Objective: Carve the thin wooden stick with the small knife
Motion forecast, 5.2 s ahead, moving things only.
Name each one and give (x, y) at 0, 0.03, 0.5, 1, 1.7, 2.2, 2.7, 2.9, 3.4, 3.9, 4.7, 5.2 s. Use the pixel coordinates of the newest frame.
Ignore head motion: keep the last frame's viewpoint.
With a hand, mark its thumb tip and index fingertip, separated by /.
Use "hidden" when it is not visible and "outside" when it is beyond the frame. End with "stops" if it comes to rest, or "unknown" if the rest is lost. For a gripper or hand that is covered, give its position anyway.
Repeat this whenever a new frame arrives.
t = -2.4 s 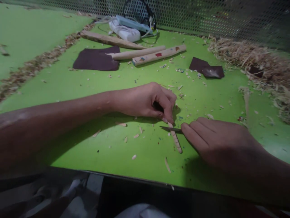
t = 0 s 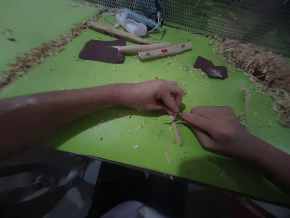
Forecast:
small carving knife: (177, 121) (177, 120) (174, 122) (175, 123) (174, 122) (171, 123) (173, 123) (172, 123) (171, 124) (168, 123) (173, 123) (170, 123)
left hand: (177, 117)/(177, 122) (176, 117)/(177, 122) (179, 116)/(177, 121) (176, 117)/(177, 120) (173, 115)/(177, 120) (175, 118)/(177, 120) (172, 116)/(177, 119) (173, 115)/(177, 118) (172, 114)/(175, 119) (171, 115)/(174, 117) (171, 111)/(175, 117) (174, 115)/(173, 117)
right hand: (189, 119)/(180, 122) (189, 119)/(180, 122) (189, 121)/(181, 123) (189, 120)/(179, 120) (191, 121)/(179, 124) (184, 126)/(178, 121) (190, 122)/(182, 126) (190, 122)/(183, 125) (186, 122)/(179, 125) (179, 123)/(174, 121) (186, 124)/(182, 123) (180, 125)/(177, 121)

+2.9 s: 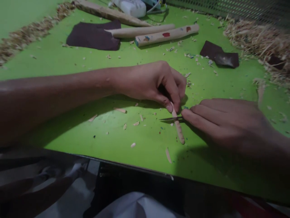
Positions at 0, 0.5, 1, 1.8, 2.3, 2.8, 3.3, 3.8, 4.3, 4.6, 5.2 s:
small carving knife: (175, 119) (173, 119) (171, 118) (176, 118) (172, 118) (182, 110) (177, 113) (174, 113) (176, 113) (177, 113) (174, 113)
left hand: (176, 109)/(181, 113) (175, 108)/(178, 115) (174, 109)/(177, 112) (173, 106)/(178, 112) (177, 109)/(176, 112) (179, 115)/(178, 111) (177, 112)/(177, 112) (178, 111)/(177, 112) (176, 112)/(176, 112) (177, 112)/(176, 112) (179, 114)/(176, 113)
right hand: (195, 118)/(186, 120) (192, 117)/(182, 121) (183, 118)/(177, 117) (191, 120)/(185, 118) (184, 121)/(180, 116) (197, 115)/(189, 116) (189, 113)/(191, 121) (191, 114)/(187, 121) (190, 116)/(191, 122) (190, 116)/(190, 122) (183, 116)/(186, 123)

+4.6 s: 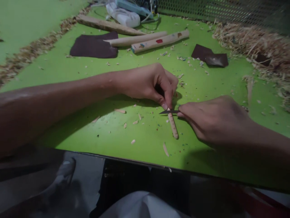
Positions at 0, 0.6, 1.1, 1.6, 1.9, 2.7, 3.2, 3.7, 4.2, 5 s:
small carving knife: (173, 111) (169, 111) (172, 112) (171, 113) (170, 113) (175, 118) (174, 117) (172, 117) (173, 112) (171, 113)
right hand: (185, 113)/(186, 118) (178, 113)/(182, 120) (180, 111)/(181, 117) (185, 113)/(188, 123) (183, 114)/(182, 121) (191, 116)/(184, 122) (190, 116)/(186, 124) (185, 114)/(181, 120) (186, 112)/(184, 117) (189, 111)/(181, 116)

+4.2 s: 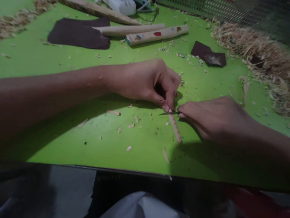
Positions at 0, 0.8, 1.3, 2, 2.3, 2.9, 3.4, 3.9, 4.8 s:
small carving knife: (172, 113) (169, 114) (172, 114) (171, 114) (169, 114) (168, 113) (166, 113) (170, 127) (174, 119)
left hand: (171, 112)/(171, 111) (169, 111)/(171, 113) (166, 109)/(171, 110) (170, 112)/(172, 114) (170, 113)/(171, 112) (168, 112)/(168, 112) (171, 111)/(169, 113) stops
right hand: (186, 113)/(183, 118) (189, 113)/(179, 117) (192, 118)/(183, 119) (183, 116)/(181, 120) (184, 117)/(182, 120) (190, 118)/(177, 118) (187, 121)/(174, 116) (179, 121)/(179, 126) (193, 117)/(187, 123)

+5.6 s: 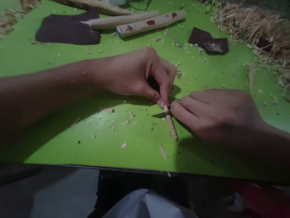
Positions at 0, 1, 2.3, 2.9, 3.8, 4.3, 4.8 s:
small carving knife: (166, 113) (171, 110) (166, 110) (172, 110) (183, 94) (191, 81) (183, 98)
thin notched wooden stick: (171, 123) (172, 123) (172, 123) (172, 123) (173, 121) (162, 122) (167, 121)
left hand: (167, 106)/(167, 107) (168, 106)/(167, 107) (168, 106)/(166, 108) (167, 105)/(168, 107) (167, 107)/(170, 108) (158, 108)/(165, 112) (160, 109)/(168, 113)
right hand: (181, 107)/(178, 111) (187, 106)/(186, 115) (188, 110)/(172, 112) (183, 107)/(187, 116) unknown

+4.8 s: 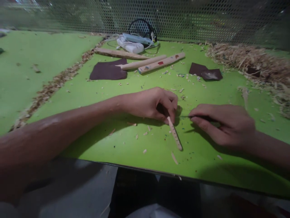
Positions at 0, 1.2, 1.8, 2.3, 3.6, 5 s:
small carving knife: (186, 116) (176, 126) (173, 127) (174, 127) (177, 130) (176, 129)
right hand: (193, 116)/(186, 118) (190, 125)/(186, 132) (188, 126)/(187, 135) (188, 124)/(185, 132) (189, 125)/(187, 132) (189, 123)/(183, 132)

